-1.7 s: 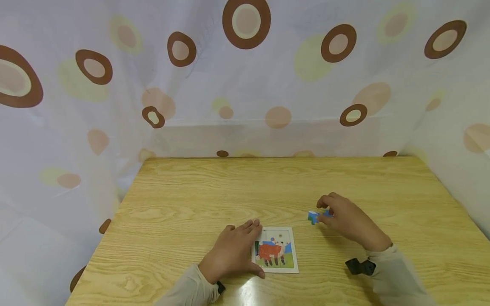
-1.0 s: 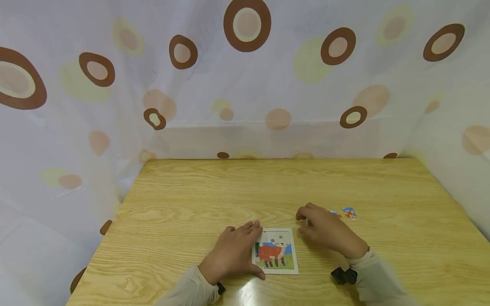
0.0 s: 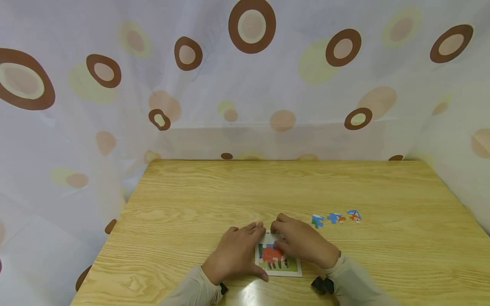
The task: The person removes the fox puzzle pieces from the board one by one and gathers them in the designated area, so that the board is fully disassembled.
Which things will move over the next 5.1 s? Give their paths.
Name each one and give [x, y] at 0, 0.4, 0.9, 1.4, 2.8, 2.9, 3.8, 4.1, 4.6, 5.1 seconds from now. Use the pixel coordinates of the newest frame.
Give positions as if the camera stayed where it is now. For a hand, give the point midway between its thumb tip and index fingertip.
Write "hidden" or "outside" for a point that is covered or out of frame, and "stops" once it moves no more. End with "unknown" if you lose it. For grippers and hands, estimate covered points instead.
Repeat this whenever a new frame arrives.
red, blue and dark green puzzle piece (fox rump): [265, 252] [265, 252] [262, 251] [263, 251] [267, 249] [268, 247] [307, 231] [317, 232] [320, 242] [320, 242]
right hand: [277, 237] [266, 241] [267, 247] [265, 249] [270, 246] [271, 246] [307, 227] [320, 227] [324, 235] [322, 236]

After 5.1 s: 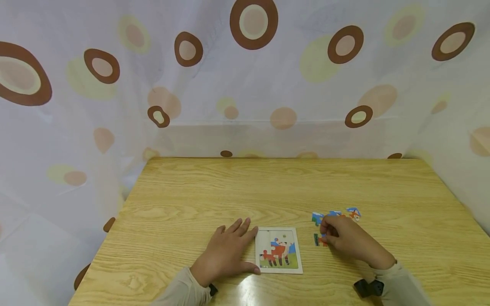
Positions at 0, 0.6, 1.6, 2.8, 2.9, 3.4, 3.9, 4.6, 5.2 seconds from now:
red and blue puzzle piece (fox torso): [277, 249] [277, 249] [277, 249] [277, 249] [277, 249] [275, 247] [276, 246] [286, 244] [303, 243]
right hand: [322, 234] [311, 228] [285, 227] [274, 244] [275, 244] [277, 243] [276, 243] [286, 238] [300, 234]

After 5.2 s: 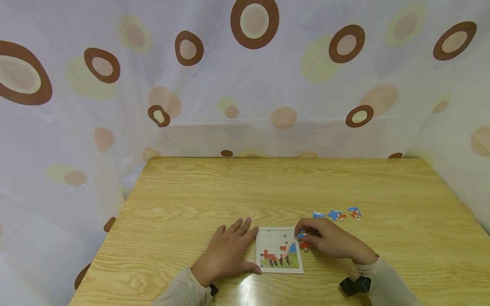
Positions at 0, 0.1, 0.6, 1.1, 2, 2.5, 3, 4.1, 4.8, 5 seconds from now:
red and blue puzzle piece (fox torso): [304, 242] [309, 242] [326, 239] [343, 234] stops
right hand: [301, 234] [307, 232] [326, 228] [341, 223] [342, 226] [340, 226] [329, 221] [297, 231] [292, 243] [290, 243]

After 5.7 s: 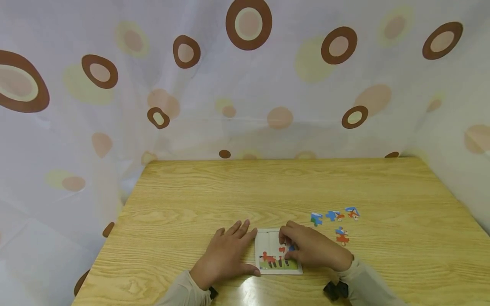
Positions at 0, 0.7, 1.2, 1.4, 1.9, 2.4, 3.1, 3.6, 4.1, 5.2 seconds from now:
white, red and blue puzzle piece (fox chest): [287, 249] [287, 248] [287, 245] [288, 243] [294, 234] [310, 235] [337, 231] [356, 233] [362, 233] [360, 234]
right hand: [286, 247] [286, 245] [287, 239] [288, 236] [294, 228] [309, 229] [336, 226] [354, 226] [362, 226] [352, 223]

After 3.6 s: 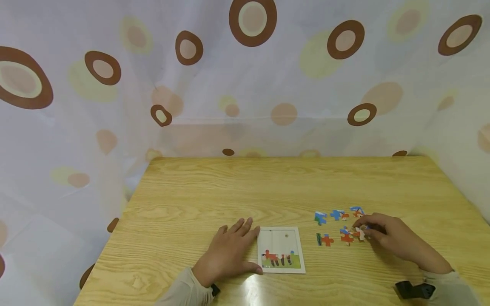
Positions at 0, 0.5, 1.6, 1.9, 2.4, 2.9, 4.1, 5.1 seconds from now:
right hand: [359, 226] [367, 226] [357, 223] [349, 219] [331, 219] [313, 219] [273, 243] [270, 250]

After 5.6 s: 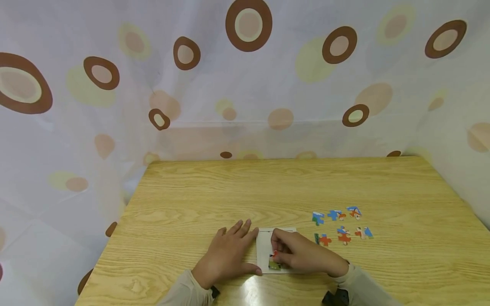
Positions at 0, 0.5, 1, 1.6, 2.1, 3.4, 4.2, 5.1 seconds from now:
green and red corner puzzle piece (fox hind leg): [275, 263] [298, 265] [317, 263] [327, 263] stops
right hand: [277, 251] [299, 253] [319, 251] [326, 253] [325, 252] [286, 239] [287, 250] [284, 256]

